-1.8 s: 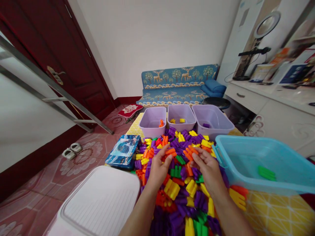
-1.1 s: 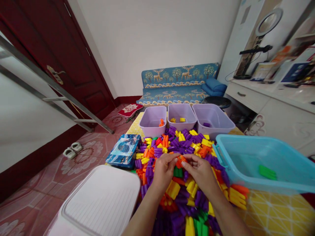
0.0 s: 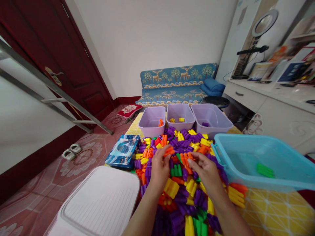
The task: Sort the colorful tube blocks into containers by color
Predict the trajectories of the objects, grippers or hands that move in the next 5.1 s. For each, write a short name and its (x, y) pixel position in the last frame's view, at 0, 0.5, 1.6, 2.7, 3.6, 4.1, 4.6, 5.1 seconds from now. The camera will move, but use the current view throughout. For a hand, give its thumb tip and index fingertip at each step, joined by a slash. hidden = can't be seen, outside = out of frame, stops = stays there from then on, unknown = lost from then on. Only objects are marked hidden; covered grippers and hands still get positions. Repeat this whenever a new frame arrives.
orange tube block: (169, 151) (165, 165) (151, 121) (155, 121) stops
orange tube block: (186, 159) (185, 152) (176, 149) stops
purple tube block: hidden hidden hidden hidden hidden (195, 153) (190, 158) (198, 141)
purple tube block: hidden hidden hidden hidden hidden (177, 152) (180, 159) (180, 160)
left hand: (170, 155)/(172, 147) (166, 147)/(169, 158) (153, 122)/(150, 115) (172, 165)/(175, 150) (174, 158)/(177, 152) (180, 155)/(180, 154) (187, 164)/(187, 163) (177, 156)/(177, 152)
right hand: (187, 158)/(187, 154) (187, 154)/(188, 148) (187, 160)/(185, 155) (188, 159)/(185, 151) (188, 159)/(183, 154) (199, 152)/(194, 149) (183, 157)/(183, 153) (196, 137)/(197, 137)

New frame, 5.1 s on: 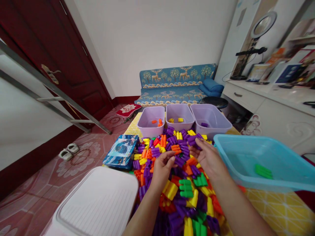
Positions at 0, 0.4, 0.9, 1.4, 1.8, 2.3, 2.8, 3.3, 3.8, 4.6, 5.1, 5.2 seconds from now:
purple tube block: (197, 142) (200, 134) (204, 125) stops
yellow tube block: hidden hidden (191, 147) (187, 152) (178, 158) (183, 153) (176, 118) stops
left hand: (176, 157)/(176, 153) (176, 160)/(177, 155) (173, 159)/(178, 156) (175, 161)/(179, 154) (181, 163)/(178, 150) (174, 158)/(176, 154) (175, 159)/(178, 160) (175, 159)/(178, 160) (174, 158)/(176, 154) (165, 162)/(170, 149) (165, 160)/(169, 150) (167, 160)/(169, 150)
right hand: (195, 138)/(196, 138) (206, 114)/(203, 112) (188, 143)/(194, 136) (185, 154)/(184, 146) (182, 160)/(180, 155) (186, 149)/(183, 148) (186, 134)/(184, 128) (183, 149)/(181, 141) (182, 149)/(180, 147) (182, 150)/(178, 146) (178, 147)/(175, 141) (179, 148)/(179, 143)

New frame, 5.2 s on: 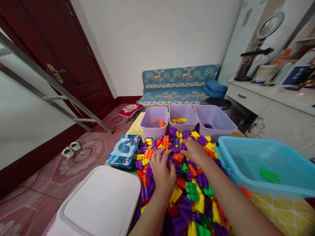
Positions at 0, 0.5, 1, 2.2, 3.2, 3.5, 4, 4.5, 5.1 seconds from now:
purple tube block: hidden (187, 152) (179, 153) (182, 156) (199, 145) (207, 123) (208, 125) (208, 125) hidden
purple tube block: hidden hidden hidden hidden (180, 156) (179, 155) (182, 153) (196, 141) (208, 123)
left hand: (170, 161)/(173, 151) (172, 165)/(174, 154) (175, 157)/(174, 149) (181, 161)/(183, 153) (176, 159)/(178, 153) (175, 159)/(177, 152) (173, 158)/(176, 152) (174, 160)/(179, 157) (179, 163)/(182, 156)
right hand: (183, 150)/(182, 144) (187, 153)/(185, 148) (184, 159)/(181, 154) (183, 160)/(181, 152) (199, 146)/(196, 140) (200, 132)/(203, 125) (186, 153)/(183, 152) (200, 141)/(200, 138) (198, 161)/(190, 153)

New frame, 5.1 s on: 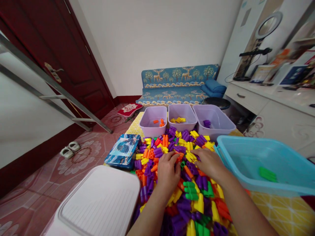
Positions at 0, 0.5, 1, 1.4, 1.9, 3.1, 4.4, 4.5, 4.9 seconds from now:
yellow tube block: (190, 157) (186, 154) (188, 150) (189, 154) (185, 119) stops
purple tube block: hidden hidden hidden hidden hidden (183, 151) (258, 162) stops
left hand: (178, 163)/(182, 155) (178, 164)/(182, 154) (178, 159)/(182, 153) (179, 153)/(180, 144) (180, 153)/(179, 147) (179, 153)/(179, 154) (169, 156)/(170, 147) (169, 156)/(172, 147) (174, 152)/(173, 142)
right hand: (197, 160)/(189, 153) (184, 154)/(182, 152) (189, 152)/(189, 151) (191, 151)/(187, 148) (187, 136)/(182, 129) (187, 156)/(182, 150) (182, 157)/(183, 143) (180, 158)/(180, 144) (183, 157)/(181, 157)

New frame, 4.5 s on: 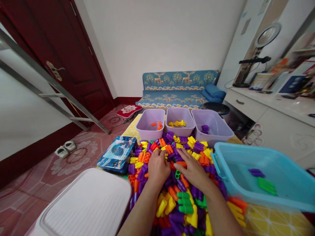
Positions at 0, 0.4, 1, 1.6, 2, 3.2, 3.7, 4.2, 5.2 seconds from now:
purple tube block: hidden hidden hidden (176, 157) (179, 161) (228, 150) (231, 160) (235, 172) (235, 172)
purple tube block: hidden (165, 156) hidden hidden hidden (175, 156) (175, 156) (177, 157) (248, 178)
left hand: (164, 161)/(168, 152) (169, 157)/(168, 147) (172, 165)/(175, 157) (172, 166)/(176, 159) (171, 164)/(178, 158) (175, 158)/(176, 153) (175, 158)/(176, 153) (174, 160)/(176, 153) (173, 165)/(178, 158)
right hand: (175, 164)/(176, 150) (178, 163)/(176, 162) (179, 166)/(178, 166) (179, 165)/(176, 152) (178, 166)/(179, 159) (228, 153)/(223, 147) (222, 149)/(219, 149) (181, 162)/(178, 151) (183, 162)/(182, 156)

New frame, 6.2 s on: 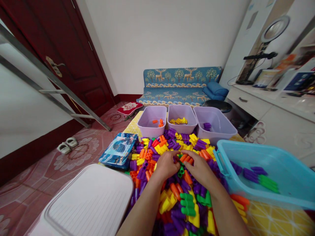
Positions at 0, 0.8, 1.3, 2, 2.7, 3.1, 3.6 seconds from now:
green tube block: (179, 157) (177, 160) (179, 155) (181, 159) (193, 154) (235, 155) (247, 179)
left hand: (177, 163)/(181, 153) (177, 155)/(178, 155) (179, 153)/(179, 152) (180, 156)/(181, 151) (197, 152)/(205, 150) (240, 154)/(251, 155) unknown
right hand: (187, 161)/(181, 151) (185, 156)/(183, 151) (183, 159)/(180, 153) (188, 161)/(185, 154) (243, 165)/(238, 161) (251, 163)/(245, 161) unknown

